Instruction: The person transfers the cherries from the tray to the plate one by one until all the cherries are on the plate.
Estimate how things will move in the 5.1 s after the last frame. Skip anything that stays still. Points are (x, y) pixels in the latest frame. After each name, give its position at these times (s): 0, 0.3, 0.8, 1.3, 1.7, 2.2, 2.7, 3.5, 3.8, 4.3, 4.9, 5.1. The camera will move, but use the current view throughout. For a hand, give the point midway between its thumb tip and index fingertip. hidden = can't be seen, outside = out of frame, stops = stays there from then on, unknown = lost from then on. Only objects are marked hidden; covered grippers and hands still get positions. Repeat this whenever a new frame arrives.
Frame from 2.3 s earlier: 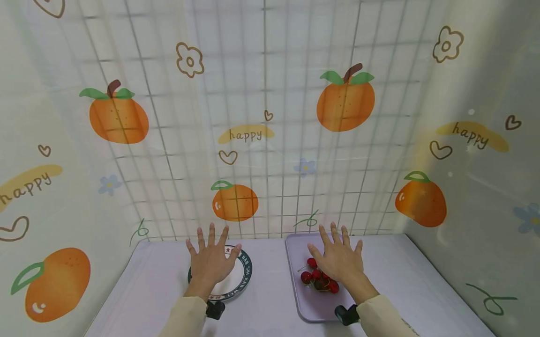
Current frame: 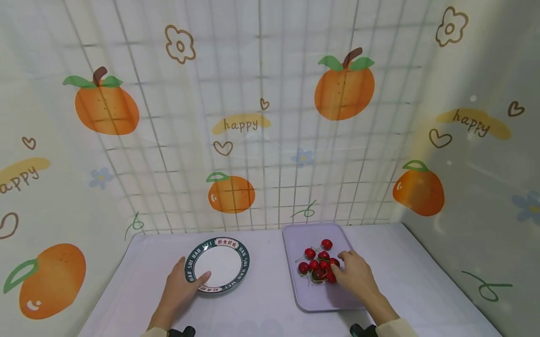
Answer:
red cherry with stem: (331, 276) (331, 276) (331, 275) (330, 275) (330, 274) (327, 262) (316, 250) (276, 247) (257, 250) (232, 264) (229, 271) (228, 271)
right hand: (350, 258) (348, 266) (345, 271) (344, 272) (344, 271) (343, 258) (331, 248) (291, 244) (273, 247) (250, 259) (247, 266) (246, 267)

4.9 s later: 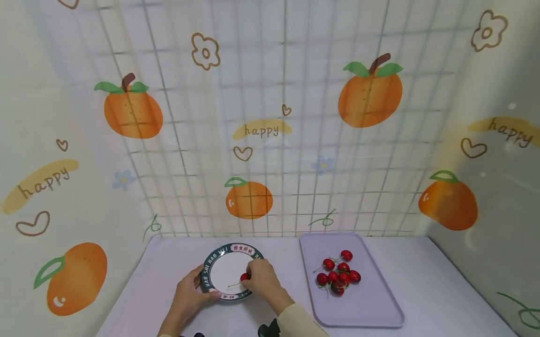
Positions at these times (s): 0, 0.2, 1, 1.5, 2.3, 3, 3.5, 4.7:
red cherry with stem: (344, 278) (344, 278) (344, 278) (344, 278) hidden hidden (345, 278) (329, 260)
right hand: (263, 274) (262, 274) (271, 266) (288, 257) (332, 254) (358, 264) (359, 272) (344, 258)

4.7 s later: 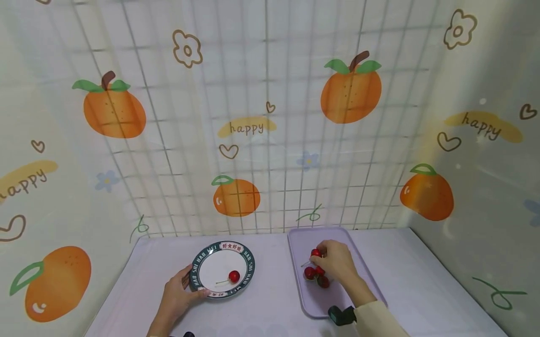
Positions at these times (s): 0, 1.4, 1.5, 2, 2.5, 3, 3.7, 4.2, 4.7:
red cherry with stem: (316, 254) (264, 250) (261, 251) (251, 258) (242, 264) (239, 268) stops
right hand: (330, 251) (279, 246) (277, 247) (267, 255) (259, 260) (258, 262) (275, 251) (297, 246) (334, 246)

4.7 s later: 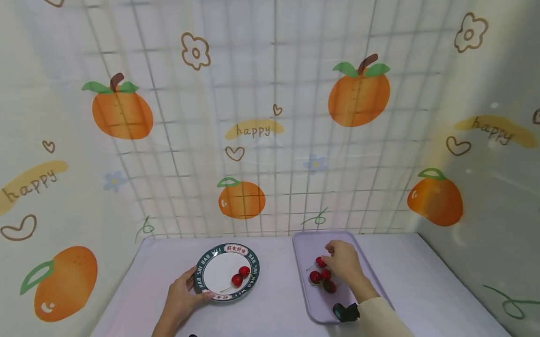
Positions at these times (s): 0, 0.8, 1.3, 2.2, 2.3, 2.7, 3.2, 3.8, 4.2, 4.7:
red cherry with stem: (348, 269) (349, 269) (346, 269) (337, 253) (335, 252) (325, 248) (312, 246) (287, 247) (273, 251) (255, 260)
right hand: (339, 250) (367, 268) (362, 266) (353, 252) (351, 251) (341, 248) (328, 245) (304, 246) (289, 249) (273, 258)

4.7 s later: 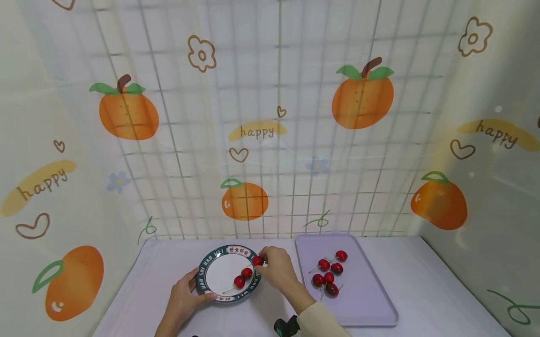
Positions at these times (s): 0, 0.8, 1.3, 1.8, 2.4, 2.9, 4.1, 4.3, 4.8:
red cherry with stem: (257, 261) (247, 278) stops
right hand: (275, 259) (267, 277) (266, 276) (267, 279) (268, 274) (286, 257) (349, 248) (352, 251) (350, 256)

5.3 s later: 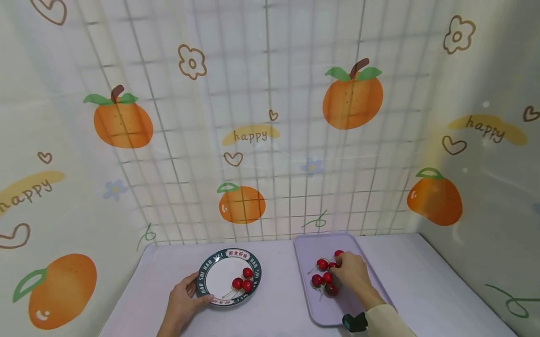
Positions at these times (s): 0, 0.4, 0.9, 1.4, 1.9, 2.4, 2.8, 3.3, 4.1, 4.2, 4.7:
red cherry with stem: (332, 267) (334, 262) (324, 252) (314, 248) (295, 248) (272, 252) (254, 262) (236, 275) (231, 291) stops
right hand: (348, 264) (349, 261) (341, 251) (329, 246) (311, 245) (287, 250) (270, 259) (254, 271) (250, 286) stops

